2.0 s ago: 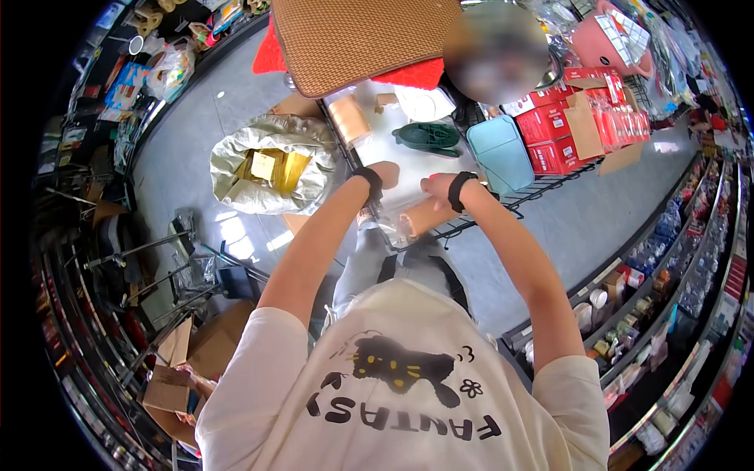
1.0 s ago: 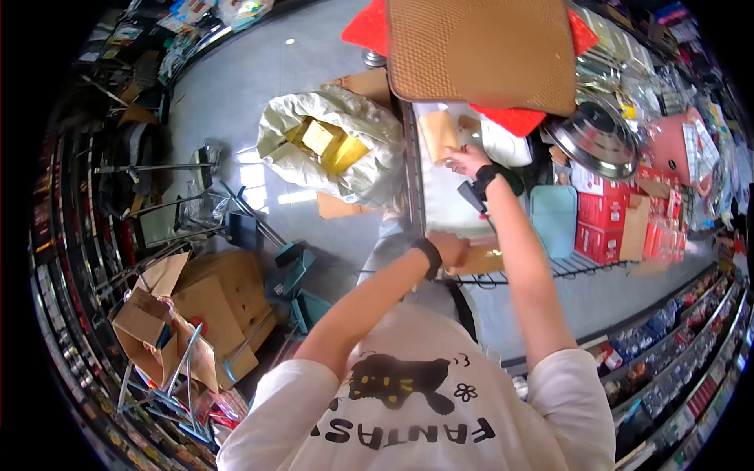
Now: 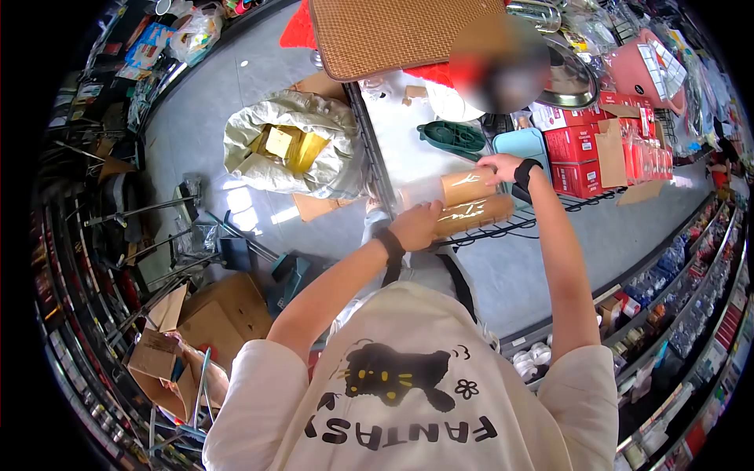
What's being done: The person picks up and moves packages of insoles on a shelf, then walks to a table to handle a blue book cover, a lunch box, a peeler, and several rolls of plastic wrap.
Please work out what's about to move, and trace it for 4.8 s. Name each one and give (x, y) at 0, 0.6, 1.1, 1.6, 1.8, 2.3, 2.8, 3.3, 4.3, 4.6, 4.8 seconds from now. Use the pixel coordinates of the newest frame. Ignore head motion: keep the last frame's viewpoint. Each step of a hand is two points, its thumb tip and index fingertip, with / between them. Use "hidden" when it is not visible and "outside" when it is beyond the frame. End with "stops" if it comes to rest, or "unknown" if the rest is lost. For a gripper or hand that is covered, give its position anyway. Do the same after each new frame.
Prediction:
tan insoles in clear wrapper: (471, 214) (465, 210) (454, 193) (450, 185) (448, 181) (433, 178) (438, 178) (438, 178) (450, 191) stops
tan insoles in clear wrapper: hidden hidden hidden hidden hidden hidden (384, 92) (422, 127) (451, 175) (442, 175) (442, 177)
short peach insoles in clear package: (464, 186) (454, 177) (454, 168) (449, 163) hidden hidden hidden hidden hidden hidden hidden
left hand: (436, 235)/(438, 210) (430, 224)/(433, 203) (413, 201)/(419, 182) (413, 191)/(414, 173) (413, 186)/(414, 170) (419, 175)/(413, 164) (397, 136)/(379, 136) (415, 162)/(404, 138) (422, 202)/(427, 171) (426, 202)/(425, 174) (429, 203)/(422, 177)
right hand: (487, 185)/(478, 168) (474, 173)/(464, 155) (477, 164)/(464, 151) (469, 154)/(472, 154) (468, 142)/(475, 143) (374, 98)/(390, 95) (401, 111)/(399, 111) (463, 166)/(465, 164) (475, 181)/(479, 160) (452, 143)/(453, 129) (435, 148)/(437, 134)

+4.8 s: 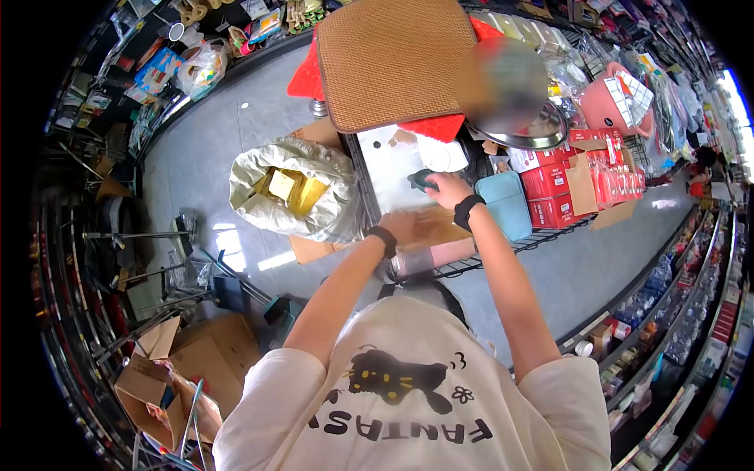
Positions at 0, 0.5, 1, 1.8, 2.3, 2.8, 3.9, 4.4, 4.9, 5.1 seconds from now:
light blue rectangular mirror: (504, 205) (504, 205) (504, 205) (500, 206) (490, 195) (452, 190) (424, 175) (427, 175) (424, 178) (432, 173)
left hand: (421, 241)/(415, 218) (422, 238)/(416, 223) (418, 237)/(414, 220) (427, 234)/(424, 210) (428, 236)/(427, 216) (416, 182)/(422, 190) (385, 173)/(380, 165) (389, 172)/(382, 162) (389, 174)/(383, 166) (379, 155)/(387, 167)
right hand: (426, 192)/(427, 180) (450, 227)/(444, 210) (442, 234)/(439, 211) (518, 205)/(526, 198) (505, 204)/(511, 200) (475, 210)/(475, 201) (472, 178)/(470, 173) (468, 178)/(468, 171) (460, 182)/(465, 171) (472, 179)/(472, 168)

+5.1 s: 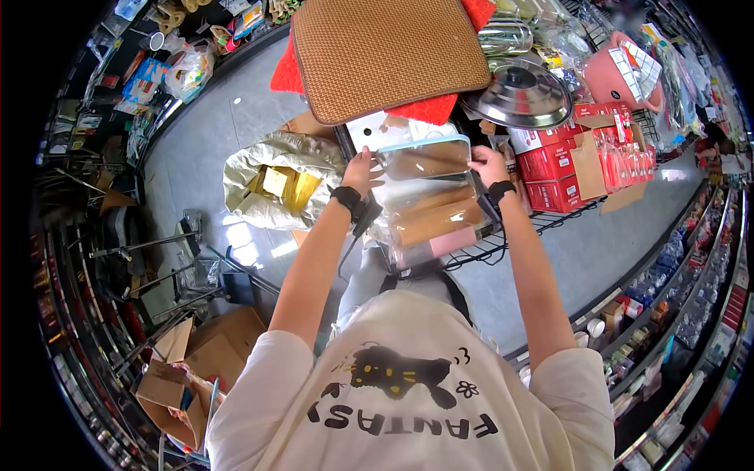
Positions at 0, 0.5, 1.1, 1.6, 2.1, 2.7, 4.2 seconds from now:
light blue rectangular mirror: (424, 160) (431, 154) (431, 168) (370, 168) (388, 153) (407, 167) (418, 178)
dark green peeler with orange handle: hidden hidden hidden (424, 166) (440, 153) (453, 143) (414, 159)
left hand: (365, 147)/(377, 157) (376, 157)/(377, 146) (374, 166)/(373, 151) (326, 179)/(322, 169) (342, 165)/(340, 157) (372, 168)/(368, 168) (396, 169)/(396, 142)
right hand: (468, 164)/(468, 152) (487, 147)/(481, 142) (465, 153)/(468, 138) (438, 166)/(436, 161) (460, 150)/(459, 150) (473, 149)/(474, 145) (436, 153)/(429, 146)

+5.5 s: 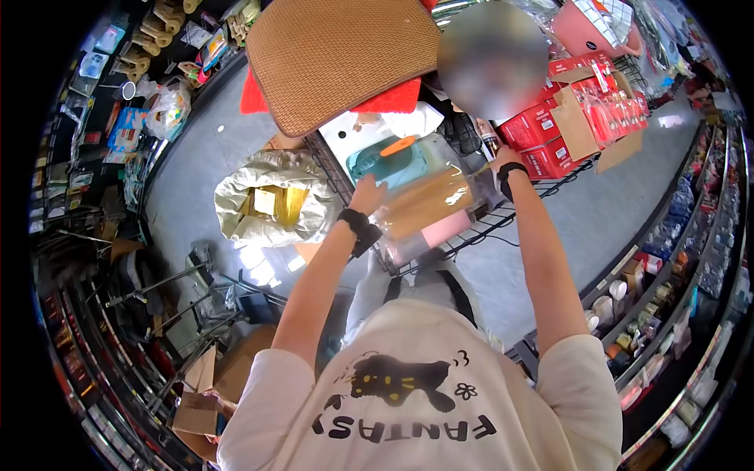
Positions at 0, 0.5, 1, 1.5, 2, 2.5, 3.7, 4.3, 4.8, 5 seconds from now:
brown cylindrical item in clear packet: (491, 144) (485, 139) (397, 162) (401, 167) stops
left hand: (386, 183)/(372, 177) (386, 183)/(377, 177) (377, 201)/(371, 194) (387, 197)/(380, 191) (417, 218)/(406, 194) (407, 217)/(401, 190) (380, 161)/(388, 141) (386, 170)/(377, 133) (382, 178)/(362, 141) (383, 177)/(363, 141)
right hand: (492, 161)/(501, 153) (514, 164)/(514, 149) (438, 155)/(431, 148) (474, 155)/(477, 145) (460, 139)/(454, 122) (459, 154)/(460, 148) (475, 155)/(473, 152) (457, 163)/(456, 158) (401, 159)/(418, 149) (401, 157)/(412, 155)

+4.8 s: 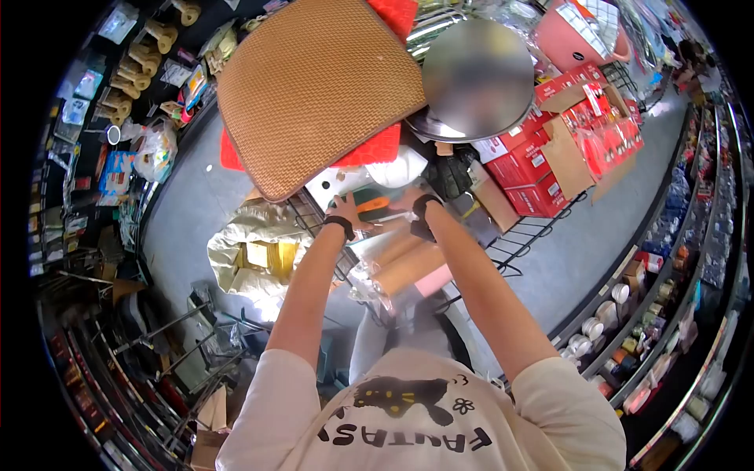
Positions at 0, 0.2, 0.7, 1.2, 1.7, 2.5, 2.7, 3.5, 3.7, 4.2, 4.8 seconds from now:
light blue rectangular mirror: (379, 210) (377, 211) (379, 212) (407, 187) (371, 97) (367, 71) stops
dark green peeler with orange handle: (369, 203) (369, 203) (371, 205) (404, 186) (365, 85) (358, 54) stops
brown cylindrical item in clear packet: (386, 224) (386, 224) (386, 224) (409, 221) (357, 117) (331, 72) stops
white fabric item: (396, 168) (396, 168) (396, 168) (396, 168) (401, 168) (409, 169) (409, 165) (340, 197) stops
yellow-green case in clear wrapper: hidden hidden hidden hidden hidden hidden hidden (396, 166) (398, 168) (392, 164) (384, 206)
left hand: (371, 230)/(346, 191) (371, 230)/(348, 192) (368, 231)/(353, 191) (394, 220)/(375, 174) (331, 108)/(299, 84) (369, 226)/(363, 216) (387, 242)/(381, 232) (349, 211)/(351, 207) (355, 215)/(357, 214) (359, 224)/(363, 225) (359, 228)/(356, 227)
right hand: (388, 209)/(404, 193) (388, 204)/(400, 199) (397, 199)/(402, 187) (434, 187)/(431, 185) (394, 109)/(390, 112) (414, 162)/(422, 170) (413, 184)/(413, 174) (409, 188)/(402, 164) (408, 201)/(400, 183) (404, 173)/(402, 151) (411, 205)/(390, 170)

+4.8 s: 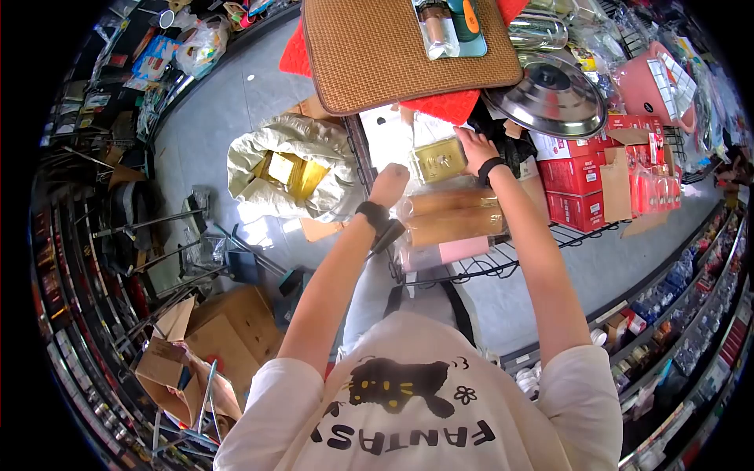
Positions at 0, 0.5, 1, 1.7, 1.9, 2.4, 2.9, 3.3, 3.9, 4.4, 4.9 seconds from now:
tan insoles in clear wrapper: (455, 225) (455, 225) (455, 225) (453, 225) (455, 225) (439, 224) (443, 209) (429, 209) (432, 227) (486, 151) (487, 156)
tan insoles in clear wrapper: (451, 201) (451, 201) (453, 212) (450, 211) (452, 211) (437, 213) hidden hidden hidden hidden hidden
yellow-green case in clear wrapper: (438, 160) (437, 157) (463, 165) (419, 30) (416, 59) stops
left hand: (407, 172)/(402, 171) (403, 184)/(398, 182) (400, 190)/(397, 189) (405, 198)/(401, 194) (419, 220)/(410, 204) (424, 244)/(418, 210) (408, 209)/(389, 185) (386, 212)/(377, 193) (389, 210)/(381, 192) (391, 202)/(380, 185) (431, 256)/(429, 228)
right hand: (463, 170)/(455, 129) (457, 179)/(457, 140) (482, 180)/(486, 165) (412, 58)/(451, 44) (434, 96)/(456, 70) (461, 239)/(457, 200) (469, 213)/(470, 188) (458, 224)/(452, 187) (462, 247)/(450, 201) (483, 183)/(497, 143) (485, 187)/(501, 148)

